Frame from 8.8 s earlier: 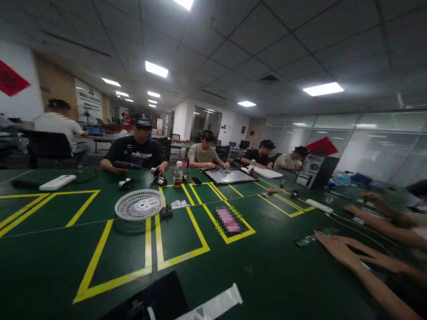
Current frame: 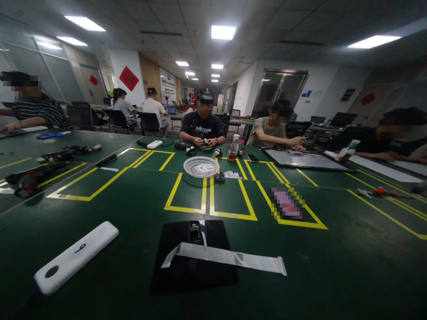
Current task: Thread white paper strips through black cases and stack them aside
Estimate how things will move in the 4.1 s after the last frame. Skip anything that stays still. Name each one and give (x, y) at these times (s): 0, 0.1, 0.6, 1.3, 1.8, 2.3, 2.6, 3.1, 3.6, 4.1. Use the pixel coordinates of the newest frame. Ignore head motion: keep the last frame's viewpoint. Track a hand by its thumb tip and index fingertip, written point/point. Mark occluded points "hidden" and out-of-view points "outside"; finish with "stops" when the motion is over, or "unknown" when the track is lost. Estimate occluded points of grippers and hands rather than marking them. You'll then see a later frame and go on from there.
long white flat strip: (223, 256) (223, 256) (223, 256) (221, 251) (216, 250) (213, 262) stops
white power bank marked 9: (79, 256) (79, 256) (79, 256) (79, 256) (79, 256) (79, 256) (79, 256) (37, 256) outside outside

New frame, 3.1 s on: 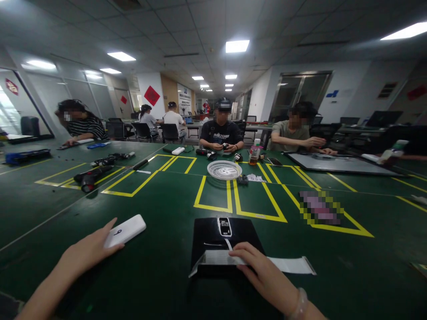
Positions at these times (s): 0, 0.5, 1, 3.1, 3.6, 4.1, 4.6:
long white flat strip: (248, 260) (248, 261) (245, 262) (246, 254) (246, 259) (236, 259) (236, 259)
white power bank marked 9: (107, 233) (78, 227) stops

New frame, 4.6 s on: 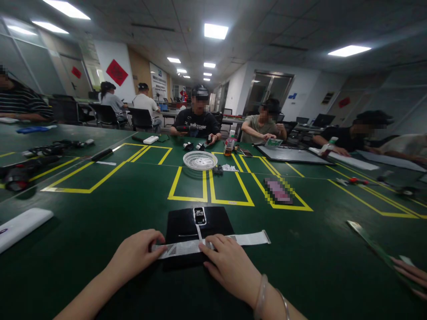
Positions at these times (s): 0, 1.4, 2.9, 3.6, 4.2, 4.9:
flat black case: (200, 235) (201, 233) (80, 189) (77, 191) (77, 191) (85, 187)
long white flat strip: (210, 244) (229, 242) (102, 179) (154, 215) (208, 254) (217, 243)
left hand: (164, 246)/(162, 244) (199, 261)/(196, 228) (102, 191)/(93, 194) unknown
right hand: (208, 264)/(198, 247) (281, 210)/(287, 209) (265, 214)/(265, 206) (242, 225)/(238, 215) (212, 265)/(199, 246) (220, 249)/(209, 234)

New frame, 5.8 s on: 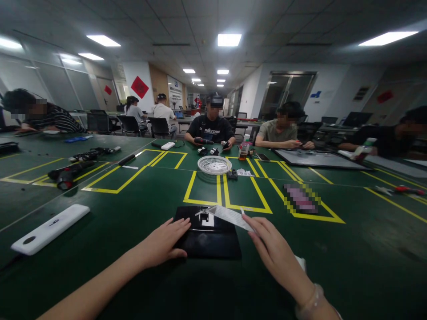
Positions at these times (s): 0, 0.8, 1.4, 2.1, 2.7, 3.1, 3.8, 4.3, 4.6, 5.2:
flat black case: (206, 231) (214, 234) stops
long white flat strip: (248, 225) (229, 248) (227, 248) (230, 248) (231, 251) (231, 249) (225, 247) (229, 247) (229, 243) (229, 244)
left hand: (187, 254)/(193, 224) (190, 237)/(193, 234) (187, 239)/(191, 238) (194, 266)/(205, 231) (194, 259)/(201, 227) (184, 242)/(190, 236) (200, 264)/(209, 243) (200, 261)/(213, 241) (205, 261)/(214, 246) (208, 266)/(217, 240)
right hand: (252, 233)/(242, 216) (228, 255)/(217, 245) (222, 263)/(213, 247) (249, 234)/(246, 216) (254, 234)/(250, 220) (232, 258)/(218, 246) (225, 252)/(212, 241) (237, 245)/(226, 231) (236, 249)/(225, 239) (238, 246)/(227, 235)

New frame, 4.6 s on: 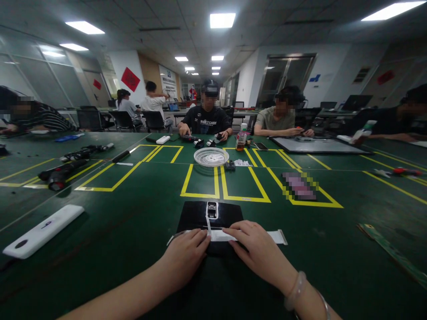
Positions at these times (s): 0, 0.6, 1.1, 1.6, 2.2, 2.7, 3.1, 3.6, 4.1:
flat black case: (212, 227) (212, 227) (212, 227) (212, 227) (205, 220) (139, 188) (102, 185) stops
long white flat strip: (225, 236) (226, 237) (227, 237) (225, 236) (217, 226) (148, 188) (119, 182) (110, 188) (110, 188)
left hand: (204, 253)/(213, 238) (206, 258)/(215, 232) (205, 258)/(213, 233) (203, 256)/(212, 235) (199, 243)/(202, 216) (139, 201)/(134, 193) (118, 191)/(109, 197) unknown
right hand: (234, 240)/(222, 231) (237, 238)/(224, 228) (240, 234)/(228, 222) stops

